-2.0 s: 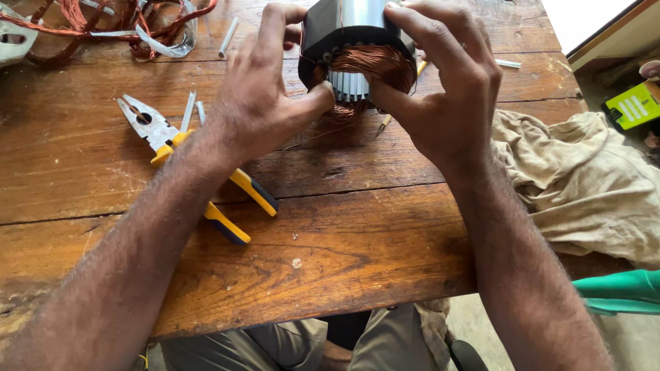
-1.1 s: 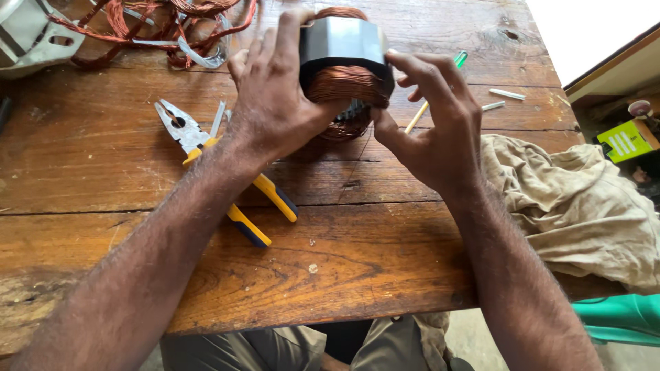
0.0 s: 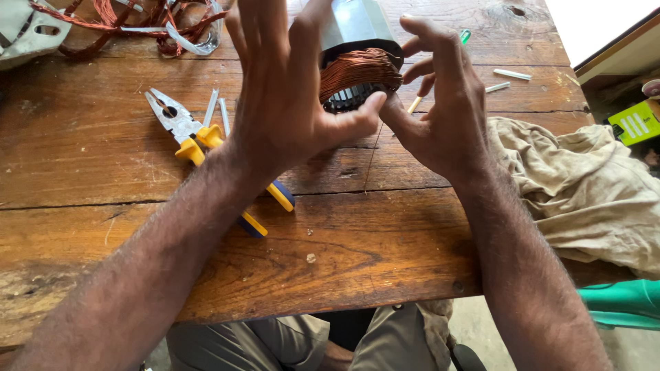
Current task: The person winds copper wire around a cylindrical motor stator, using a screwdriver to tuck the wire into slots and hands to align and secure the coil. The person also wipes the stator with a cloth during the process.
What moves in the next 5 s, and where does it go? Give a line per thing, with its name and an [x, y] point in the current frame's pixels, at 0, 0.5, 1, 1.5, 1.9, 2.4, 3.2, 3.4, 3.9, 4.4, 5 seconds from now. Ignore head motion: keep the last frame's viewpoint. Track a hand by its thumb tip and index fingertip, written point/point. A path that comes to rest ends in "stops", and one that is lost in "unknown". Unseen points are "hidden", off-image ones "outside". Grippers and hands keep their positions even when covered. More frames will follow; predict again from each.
motor stator with copper windings: [357, 57] [356, 58] [355, 52] [360, 42] stops
left hand: [367, 108]/outside [349, 120]/[346, 115] [350, 107]/[340, 103] [378, 113]/[360, 94] [366, 106]/[368, 90] [396, 117]/[393, 91] [403, 101]/[376, 70] [402, 113]/[379, 89] [374, 99]/[377, 92] [345, 38]/[341, 27] [382, 108]/[374, 94]
right hand: [379, 91]/[410, 32] [431, 60]/[453, 18] [418, 58]/[438, 27] [395, 113]/[392, 106] [371, 146]/[374, 128] [384, 130]/[385, 112] [394, 115]/[400, 111] [395, 118]/[396, 106] [388, 115]/[390, 102] [404, 110]/[405, 105] [390, 118]/[392, 105]

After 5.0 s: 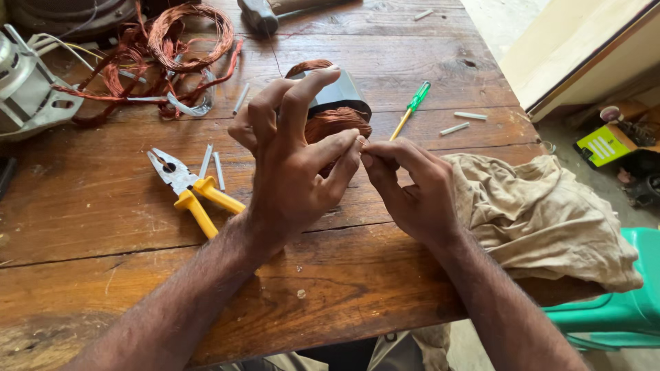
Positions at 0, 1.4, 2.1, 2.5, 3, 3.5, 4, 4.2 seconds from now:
left hand: [359, 150]/[351, 139] [305, 108]/[324, 151] [370, 156]/[370, 141] [377, 157]/[382, 145] [378, 161]/[381, 149] [372, 154]/[383, 151] stops
right hand: [367, 158]/[367, 147] [387, 159]/[386, 139] [399, 157]/[411, 129] [388, 156]/[393, 140] [390, 156]/[391, 143] stops

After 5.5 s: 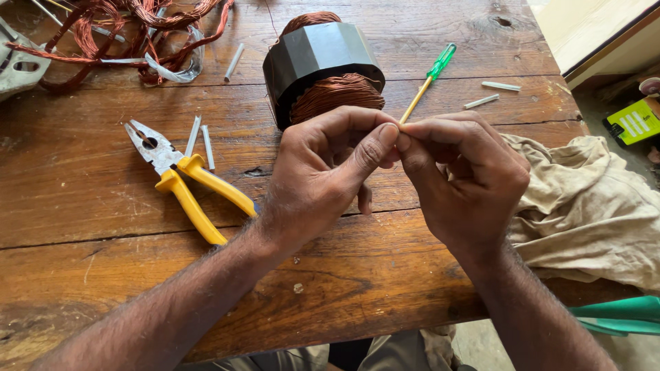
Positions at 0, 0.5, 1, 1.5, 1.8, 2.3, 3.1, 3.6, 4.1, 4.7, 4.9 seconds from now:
motor stator with copper windings: [324, 70] [324, 70] [324, 70] [324, 70] [324, 70] [324, 70] [324, 70] [324, 70] [324, 70] [323, 78] [326, 84]
left hand: [385, 134]/[399, 129] [387, 139]/[398, 132] [385, 142]/[396, 134] [389, 151]/[394, 133] [380, 140]/[382, 133] [303, 55]/[285, 60] [305, 91]/[262, 19] [310, 154]/[251, 20] [311, 153]/[260, 28] [307, 135]/[264, 38] [303, 131]/[263, 31]
right hand: [406, 137]/[413, 133] [406, 138]/[411, 131] [403, 143]/[410, 132] [402, 136]/[411, 123] [391, 147]/[401, 132] [484, 60]/[489, 67] [542, 35]/[562, 11] [372, 96]/[395, 58] [377, 88]/[387, 44] [386, 91]/[398, 53] [470, 50]/[481, 36]

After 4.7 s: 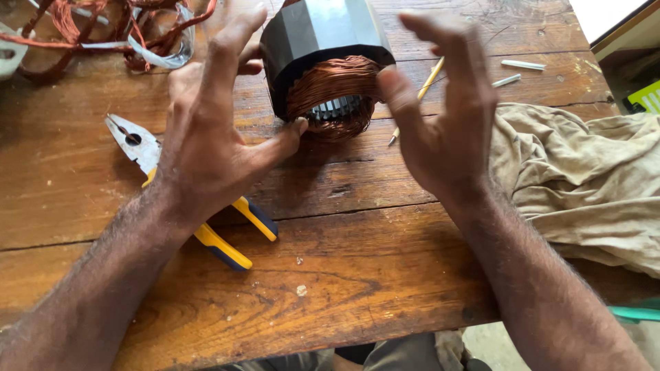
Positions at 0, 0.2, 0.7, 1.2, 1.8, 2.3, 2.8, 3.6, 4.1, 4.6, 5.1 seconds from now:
motor stator with copper windings: [326, 62] [329, 67] [330, 74] [325, 70] [328, 69] [330, 62] [335, 66] [336, 66] [335, 64] [337, 70] [336, 70]
green-handled screwdriver: [432, 76] [432, 76] [432, 76] [435, 87] [410, 160] [370, 276] [345, 273] stops
left hand: [310, 125]/[259, 17] [306, 120]/[258, 8] [294, 121]/[255, 23] [294, 115]/[256, 13] [297, 117]/[257, 22] [317, 125]/[253, 3] [320, 126]/[269, 17] [320, 121]/[267, 12] [318, 123]/[267, 13] [319, 126]/[269, 20] [320, 119]/[271, 20]
right hand: [397, 74]/[410, 30] [491, 25]/[504, 8] [432, 58]/[445, 44] [425, 71]/[447, 43] [587, 20]/[593, 15] [351, 204]/[349, 170] [332, 197]/[328, 161] stops

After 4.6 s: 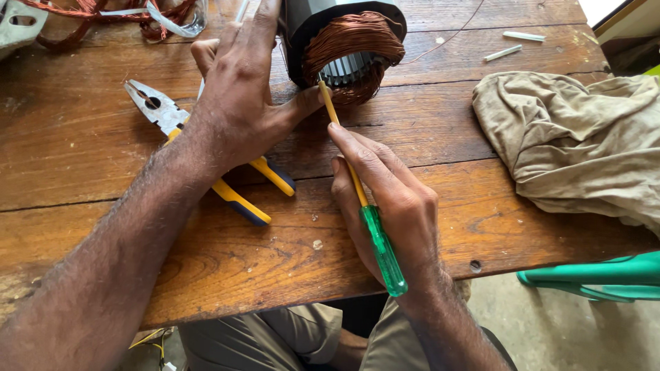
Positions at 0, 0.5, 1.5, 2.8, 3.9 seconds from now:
motor stator with copper windings: [344, 39] [344, 39] [334, 39] [335, 37] [325, 33]
green-handled screwdriver: [363, 199] [363, 197] [374, 192] [343, 174] [625, 121]
left hand: [326, 98]/outside [327, 91]/outside [310, 92]/outside [308, 84]/outside [254, 21]/outside
right hand: [339, 164]/[337, 123] [337, 164]/[336, 120] [352, 149]/[361, 122] [320, 133]/[322, 119] [603, 56]/[596, 36]

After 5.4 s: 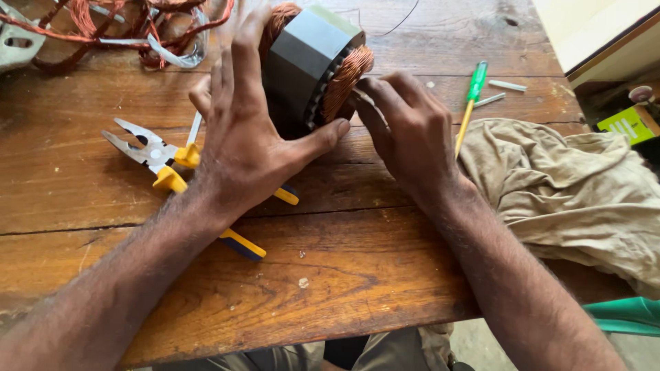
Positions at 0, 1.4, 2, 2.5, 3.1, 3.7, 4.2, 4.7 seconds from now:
thin white insulation strip: [363, 96] [359, 95] hidden hidden [360, 93] [362, 94] [362, 100] [441, 91]
left hand: [347, 133]/[268, 10] [334, 138]/[271, 12] [336, 133]/[271, 13] [329, 132]/[268, 13] [333, 130]/[269, 6] [331, 128]/[277, 18] [325, 128]/[283, 28] [311, 134]/[288, 6]
right hand: [356, 99]/[361, 80] [362, 105]/[380, 100] [359, 97]/[367, 115] [355, 89]/[351, 105] [365, 98]/[363, 120] [365, 106]/[372, 104] [364, 119]/[381, 130] [438, 101]/[455, 117]

